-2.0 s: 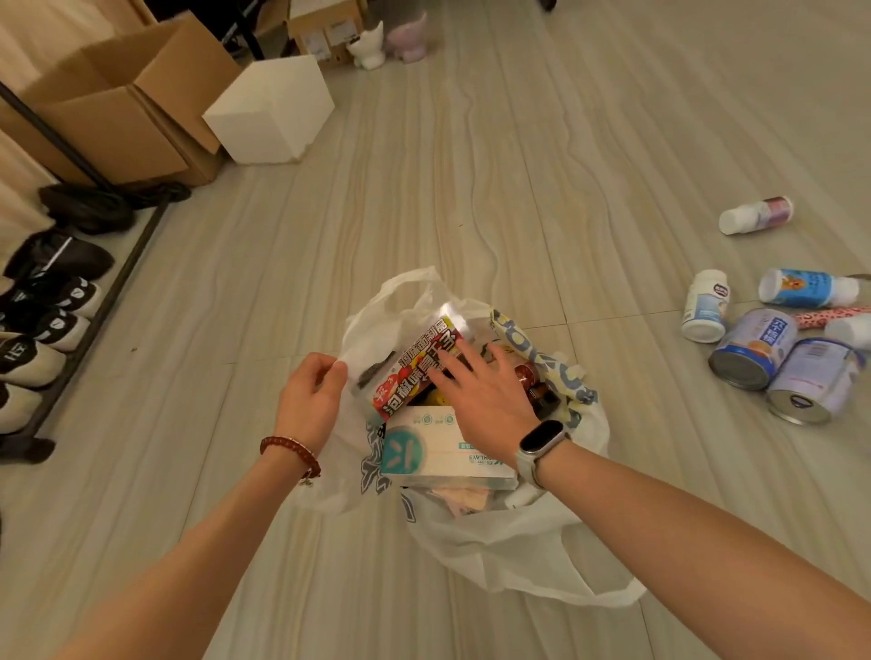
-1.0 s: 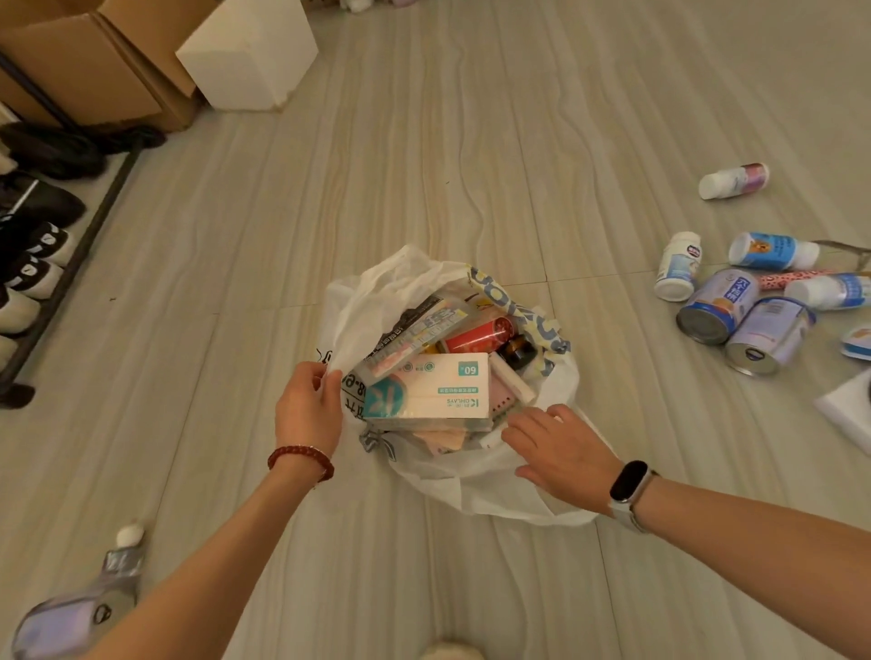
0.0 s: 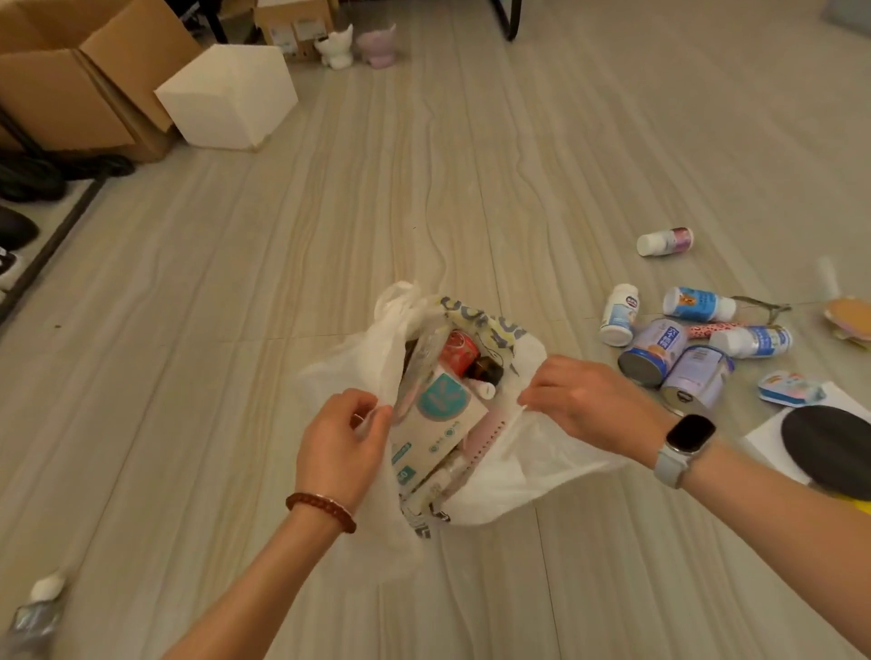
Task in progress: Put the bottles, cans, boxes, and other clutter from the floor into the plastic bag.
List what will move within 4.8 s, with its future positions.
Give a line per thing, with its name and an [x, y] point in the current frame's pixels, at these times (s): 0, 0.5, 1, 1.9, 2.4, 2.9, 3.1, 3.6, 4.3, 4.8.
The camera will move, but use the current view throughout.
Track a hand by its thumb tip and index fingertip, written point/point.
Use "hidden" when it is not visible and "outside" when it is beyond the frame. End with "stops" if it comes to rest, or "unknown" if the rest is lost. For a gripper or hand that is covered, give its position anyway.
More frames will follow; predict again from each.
white plastic bag: [442, 422] [458, 440] [458, 440] [458, 440] [458, 440] [458, 440] [462, 448] [460, 451] [472, 434] [470, 417]
lavender can with blue and orange band: [652, 351] [652, 351] [666, 355] [471, 348] [470, 351] [524, 377] [510, 391] [523, 372] [503, 361] [503, 361]
lavender can: [695, 378] [695, 378] [689, 385] [585, 365] [543, 435] [531, 442] stops
left hand: [387, 402]/[384, 409] [590, 363]/[583, 328] [652, 381]/[685, 316] [503, 385]/[481, 313] [491, 371]/[472, 312] [548, 391]/[527, 336] [526, 396]/[506, 362] [519, 371]/[513, 363] [432, 269]/[432, 275] [471, 262]/[466, 248]
right hand: [532, 401]/[522, 403] [659, 378]/[655, 349] [682, 396]/[720, 352] [581, 391]/[591, 312] [536, 464]/[544, 385] [585, 429]/[599, 401] [592, 417]/[597, 427] [591, 372]/[579, 392] [594, 337]/[603, 344] [593, 316]/[586, 318]

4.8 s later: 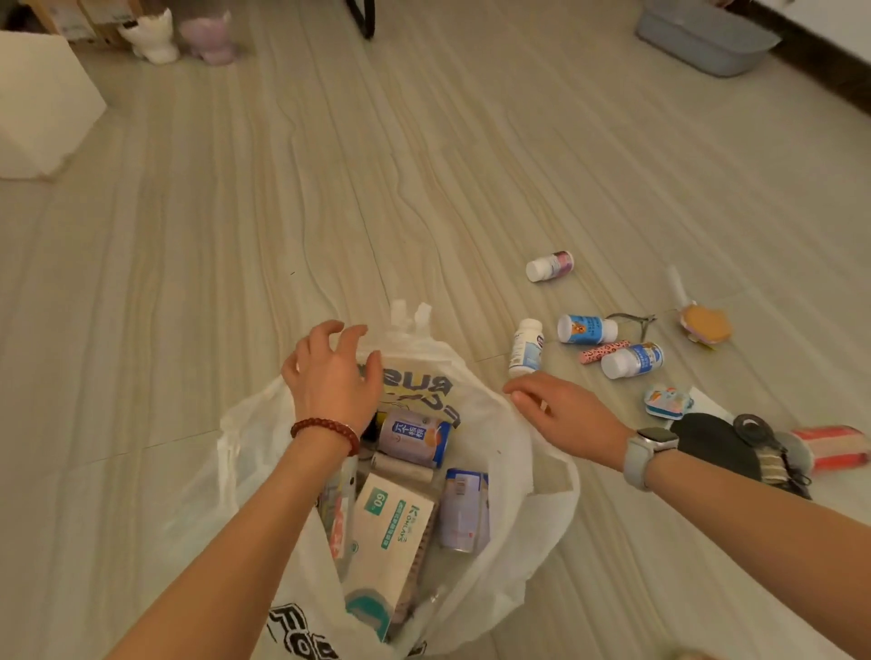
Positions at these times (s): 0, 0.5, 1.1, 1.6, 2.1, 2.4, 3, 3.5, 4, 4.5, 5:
white bottle with pale blue label: [525, 347] [527, 339] [444, 340] [380, 416] [343, 440] [343, 440] [343, 440] [343, 440] [343, 440] hidden hidden
white bottle with dark blue label: [633, 361] [625, 361] [559, 339] [448, 471] stops
white box with black logo: [705, 407] [705, 407] [705, 407] [705, 407] [705, 407] [705, 407] [706, 429] [695, 439] [670, 356] [407, 472] [403, 439]
stack of round black-backed coasters: [714, 442] [714, 442] [714, 442] [714, 442] [714, 442] [711, 462] [714, 481] [708, 508] [681, 427] [515, 388] [425, 401]
left hand: [371, 350]/[362, 329] [557, 356]/[520, 326] [509, 350]/[472, 295] [417, 435]/[378, 420] [631, 402]/[621, 371] [665, 446]/[632, 425] [675, 471]/[674, 455] [667, 464]/[678, 461] [645, 367]/[633, 350] [363, 454]/[366, 440] [403, 455]/[384, 425]
right hand: [509, 391]/[501, 388] [635, 373]/[626, 344] [572, 323]/[560, 309] [474, 443]/[445, 421] [679, 403]/[678, 375] [680, 441]/[703, 402] [692, 455]/[711, 435] [703, 471]/[714, 469] [697, 408]/[707, 400] [545, 359]/[544, 332] [462, 437]/[433, 425]

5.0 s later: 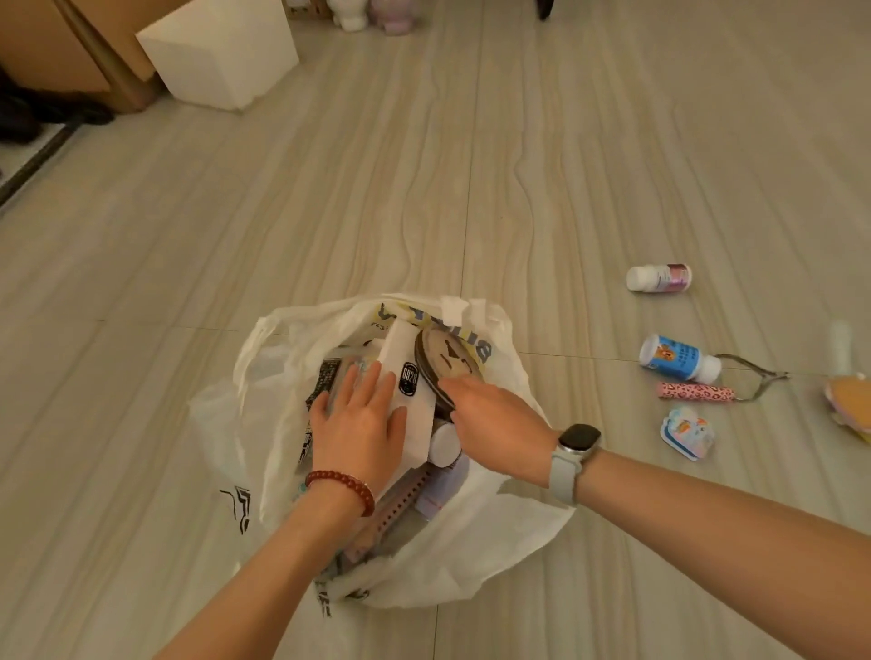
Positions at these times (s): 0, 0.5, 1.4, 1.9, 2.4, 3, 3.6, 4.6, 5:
small light blue cartoon case: [687, 433] [687, 433] [668, 485] [417, 361] [352, 387] [344, 390] [344, 390] hidden hidden
bunch of tape rolls: outside outside [797, 557] [584, 344] [458, 376] [471, 396] [436, 365] [480, 423] hidden
left hand: [397, 401]/[393, 368] [610, 484]/[627, 452] [677, 491]/[678, 457] [433, 379]/[417, 336] [350, 380]/[344, 361] [337, 388]/[302, 362] [312, 325]/[303, 325] [288, 311]/[280, 319] [362, 339]/[308, 290]
right hand: [460, 406]/[438, 385] [718, 479]/[700, 449] [752, 547]/[760, 515] [542, 344]/[557, 303] [462, 368]/[438, 337] [473, 408]/[466, 388] [441, 389]/[443, 375] [523, 380]/[519, 391] [526, 379]/[517, 372]

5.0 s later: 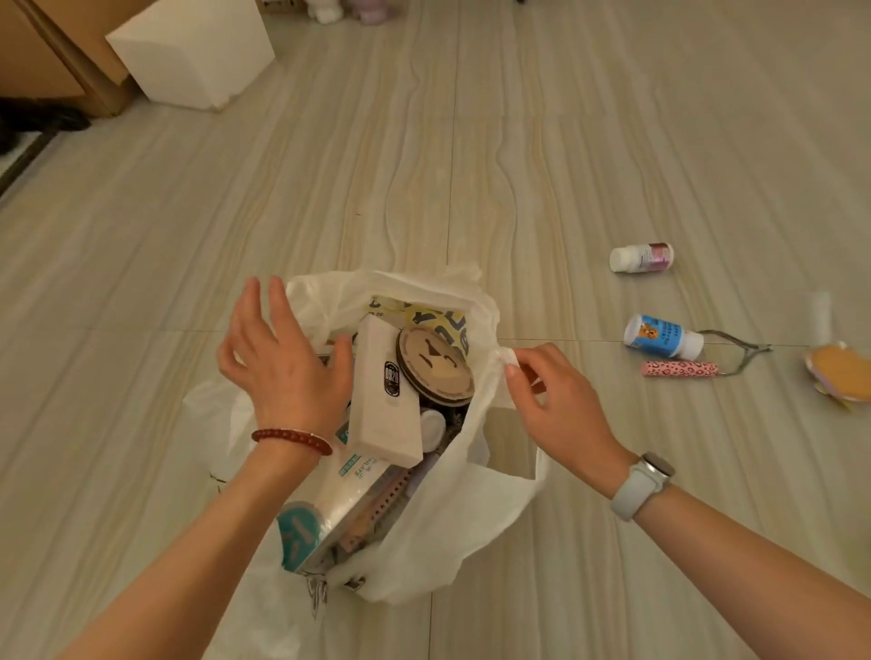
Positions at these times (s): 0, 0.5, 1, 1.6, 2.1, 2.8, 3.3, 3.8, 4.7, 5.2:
white plastic bag: [381, 442] [388, 421] [388, 421] [388, 421] [388, 421] [388, 421] [388, 421] [380, 443] [367, 411] [367, 411]
yellow box: outside outside [783, 653] [638, 568] [620, 551] [356, 385] hidden hidden hidden hidden
red can: outside outside outside outside [831, 539] [443, 395] [318, 362] [290, 394] stops
pink leopard print tube: [679, 369] [679, 369] [679, 369] [679, 369] [679, 369] [679, 369] [679, 369] [679, 369] [679, 369] [659, 402]
left hand: [340, 331]/[283, 285] [637, 537]/[655, 487] [674, 568]/[670, 517] [678, 597]/[642, 569] [605, 589]/[652, 535] [365, 375]/[347, 336] [252, 372]/[229, 321] [224, 387]/[224, 381] [566, 369]/[568, 338] [647, 346]/[662, 299]
right hand: [504, 362]/[496, 356] [780, 611]/[755, 561] [781, 620]/[817, 631] [864, 568]/outside [807, 556]/outside [433, 391]/[448, 359] [304, 388]/[334, 347] [324, 421]/[302, 392] [670, 353]/[678, 330] [674, 422]/[676, 411]

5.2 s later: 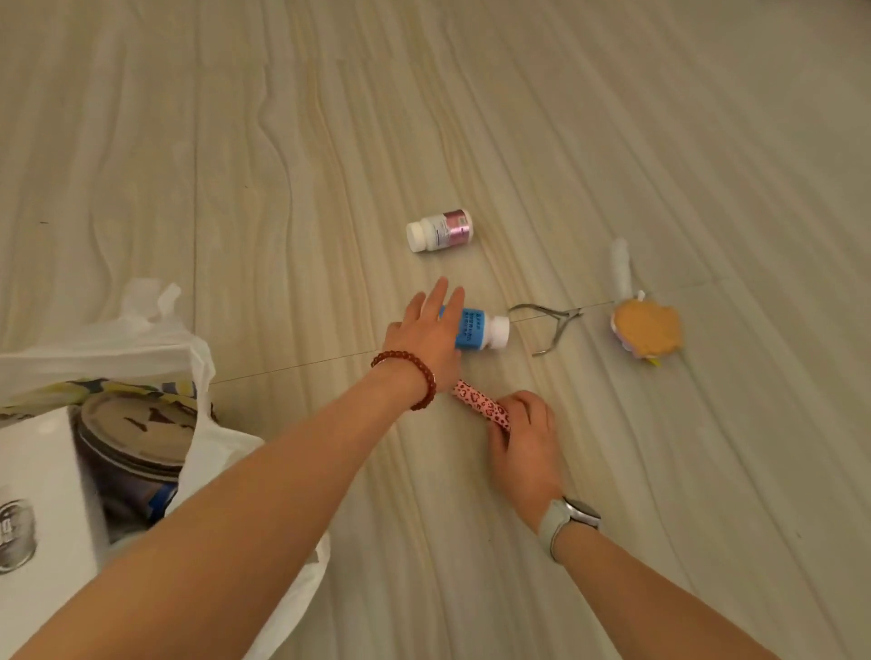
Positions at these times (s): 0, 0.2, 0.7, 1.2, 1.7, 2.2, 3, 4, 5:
white plastic bag: [122, 490] [122, 490] [122, 490] [122, 490] [103, 564] [143, 521] stops
blue bottle with dog picture: [472, 329] [474, 334] [144, 400] outside outside outside outside outside hidden
pink leopard print tube: [480, 403] [496, 418] [338, 370] [250, 386] [173, 400] stops
white bottle with pink label: [440, 231] [440, 231] [440, 231] [440, 231] [440, 231] [440, 231] [449, 234] outside outside
metal cuticle nippers: [550, 323] [550, 323] [550, 323] [550, 323] [550, 323] [550, 323] [512, 351] [114, 457] [195, 438]
left hand: [449, 347]/[457, 284] [459, 352]/[464, 305] [157, 439]/[121, 360] outside outside [302, 376]/[302, 345] [444, 253]/[429, 226] outside [464, 449]/[455, 372]
right hand: [495, 426]/[497, 410] [507, 430]/[508, 413] [335, 398]/[320, 371] [128, 452]/[145, 434] [201, 443]/[197, 419] [475, 343]/[480, 304] [482, 385]/[488, 369] outside [598, 352]/[641, 322]

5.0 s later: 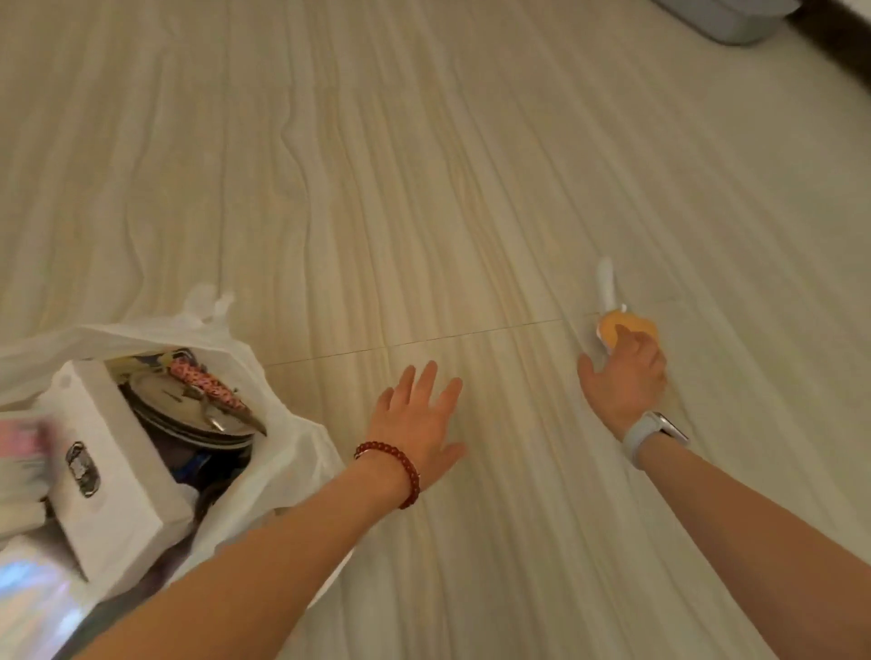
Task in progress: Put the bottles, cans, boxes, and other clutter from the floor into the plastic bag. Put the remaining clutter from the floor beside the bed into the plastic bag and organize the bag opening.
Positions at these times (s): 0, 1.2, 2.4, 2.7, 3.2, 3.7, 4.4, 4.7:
white plastic bag: [150, 476] [150, 476] [150, 476] [158, 529] [95, 521] [77, 555] hidden hidden
orange ice cream shaped toy: [626, 331] [448, 355] outside [28, 507] [223, 454] [240, 459] stops
small translucent white tube: [607, 284] [608, 283] [77, 418] outside outside outside hidden hidden
left hand: [464, 433]/[458, 365] [444, 346]/[429, 334] outside outside [209, 481]/[174, 483] [138, 522]/[139, 441] unknown
right hand: [583, 354]/[621, 328] [583, 296]/[611, 306] [194, 411]/[207, 377] [273, 417]/[284, 441] [259, 417]/[260, 422] [235, 438]/[242, 401] unknown

